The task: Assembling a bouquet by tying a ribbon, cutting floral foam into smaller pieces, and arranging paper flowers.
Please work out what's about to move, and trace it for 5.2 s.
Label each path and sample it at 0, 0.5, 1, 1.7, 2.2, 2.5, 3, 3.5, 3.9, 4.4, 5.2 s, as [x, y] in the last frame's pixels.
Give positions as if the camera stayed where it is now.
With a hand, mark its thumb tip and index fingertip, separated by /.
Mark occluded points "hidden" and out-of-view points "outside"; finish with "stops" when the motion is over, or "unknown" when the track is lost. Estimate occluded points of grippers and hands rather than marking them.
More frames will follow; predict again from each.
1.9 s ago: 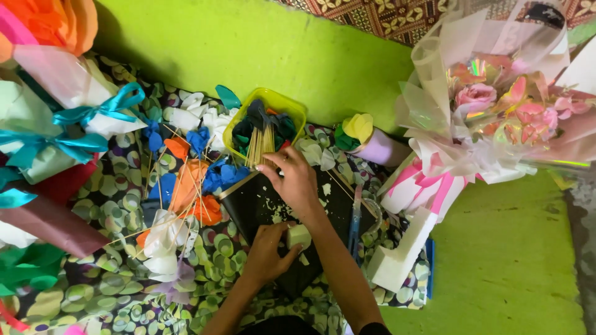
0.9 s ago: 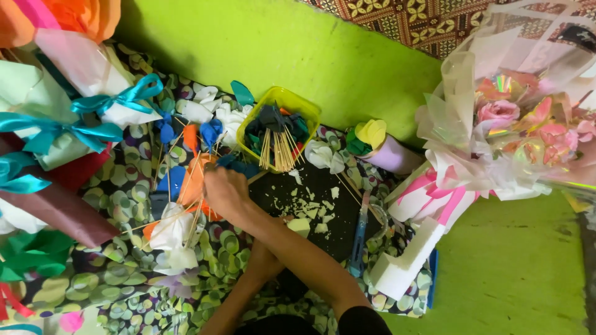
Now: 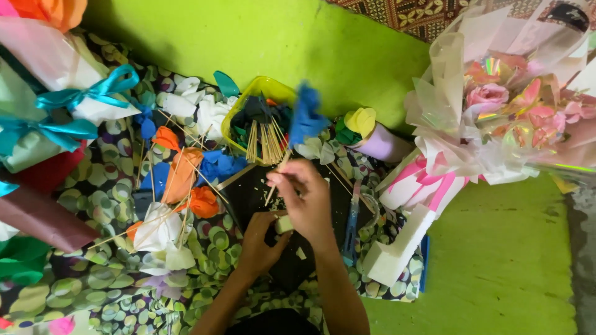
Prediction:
blue paper rose on a skewer: [305, 114] [366, 211] [370, 243] [352, 231] [330, 207] [334, 212] [324, 192] [325, 187] [328, 194] [329, 202] [323, 190]
cream white paper flower on a skewer: [317, 148] [317, 148] [317, 148] [317, 148] [317, 148] [317, 148] [317, 148] [341, 133] [381, 234] [347, 231] [328, 221]
right hand: [274, 178]/[277, 175] [317, 214]/[319, 215] [315, 224]/[311, 219] [306, 217]/[305, 218] [294, 214]/[299, 215] [296, 216]/[299, 216] [293, 220]/[298, 212] [347, 176]/[349, 173] [316, 226]/[320, 229] [305, 224]/[314, 229] [305, 240]/[338, 234]

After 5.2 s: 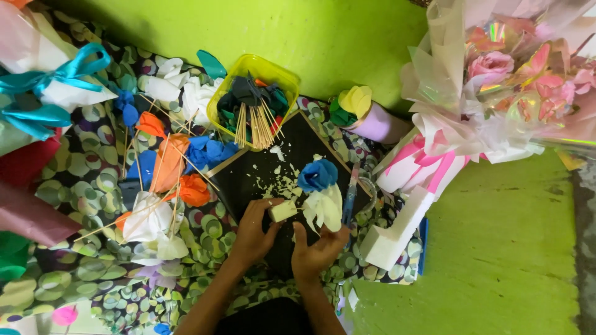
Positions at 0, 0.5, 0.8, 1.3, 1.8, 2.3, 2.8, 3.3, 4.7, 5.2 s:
blue paper rose on a skewer: [318, 175] [332, 176] [331, 177] [328, 175] [323, 170] [270, 223] [280, 211] [281, 227] [300, 211] [298, 224]
cream white paper flower on a skewer: [323, 207] [337, 207] [336, 209] [333, 206] [325, 198] [304, 225] [314, 211] [312, 218] [329, 206] [327, 213]
blue paper flower on a skewer: [198, 152] [198, 152] [196, 146] [152, 109] [361, 208] [389, 237] [383, 229] [346, 207] [345, 218] [347, 225]
orange paper flower on a skewer: [151, 124] [151, 124] [151, 124] [151, 124] [151, 124] [151, 124] [151, 124] [151, 124] [151, 124] [165, 116]
ruffled orange paper flower on a skewer: [193, 190] [193, 190] [193, 190] [175, 173] [184, 179] stops
large white paper flower on a skewer: [147, 217] [147, 217] [147, 217] [137, 203] stops
left hand: [281, 220]/[282, 200] [285, 219]/[280, 204] [285, 218]/[279, 203] [276, 216]/[277, 211] [281, 221]/[283, 204] [293, 231]/[281, 209] [302, 229]/[285, 209] [287, 223]/[285, 206] [202, 162]/[196, 173] [196, 153]/[187, 158]
right hand: [300, 227]/[334, 220] [149, 215]/[137, 203] [146, 208]/[146, 211] [216, 181]/[179, 177] [304, 236]/[292, 237] [312, 226]/[318, 220] [312, 214]/[311, 214] [310, 217]/[309, 229] [312, 212]/[304, 226] [290, 216]/[297, 206]

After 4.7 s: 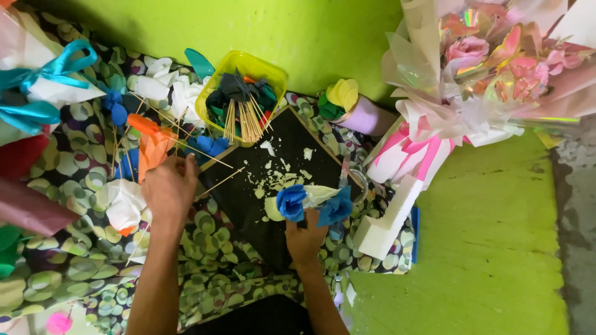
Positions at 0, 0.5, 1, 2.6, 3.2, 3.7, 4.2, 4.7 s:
blue paper rose on a skewer: [292, 202] [290, 215] [312, 219] [282, 188] [277, 194] [295, 186] [301, 185] [302, 182]
cream white paper flower on a skewer: [319, 195] [317, 202] [324, 195] [308, 203] [307, 207] [323, 198] [328, 197] [329, 194]
blue paper flower on a skewer: [336, 207] [338, 214] [351, 203] [326, 229] [318, 235] [333, 226] [337, 224] [338, 222]
orange paper flower on a skewer: [142, 124] [154, 114] [172, 93] [293, 231] [281, 221] [299, 213] [305, 212] [305, 208]
ruffled orange paper flower on a skewer: [175, 174] [175, 174] [175, 174] [175, 174] [175, 174] [170, 169] [162, 154] [183, 162]
left hand: [192, 158]/[187, 170] [186, 149]/[178, 155] [197, 154]/[194, 157] [281, 207]/[284, 212] [271, 204]/[272, 212] [191, 191]/[182, 189] [181, 172]/[178, 165] [176, 129]/[177, 128]
right hand: [303, 203]/[296, 217] [282, 208]/[288, 197] [258, 227]/[279, 193] [300, 234]/[299, 236] [286, 215]/[289, 206] [257, 220]/[278, 201] [259, 213]/[279, 197] [258, 207]/[279, 191]

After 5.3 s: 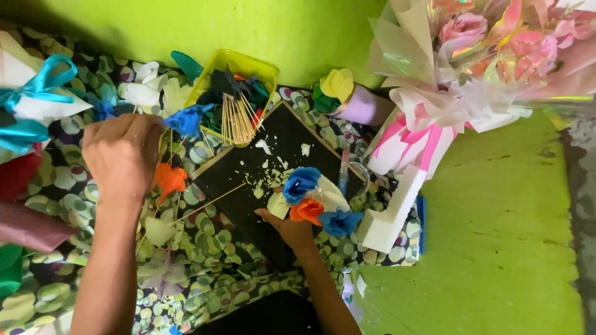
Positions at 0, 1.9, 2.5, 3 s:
blue paper rose on a skewer: [302, 184] [285, 182] [294, 175] [299, 171]
cream white paper flower on a skewer: [330, 195] [316, 192] [325, 187] [327, 183]
blue paper flower on a skewer: [340, 222] [326, 224] [335, 216] [337, 214]
orange paper flower on a skewer: [306, 210] [293, 209] [300, 202] [304, 198]
blue paper flower on a skewer: [187, 120] [275, 236] [280, 228] [284, 225]
left hand: [154, 119]/[159, 123] [280, 211]/[281, 211] [209, 205]/[206, 204] [153, 197]/[149, 196]
right hand: [260, 210]/[276, 192] [304, 207]/[307, 205] [289, 198]/[304, 187] [266, 210]/[286, 186]

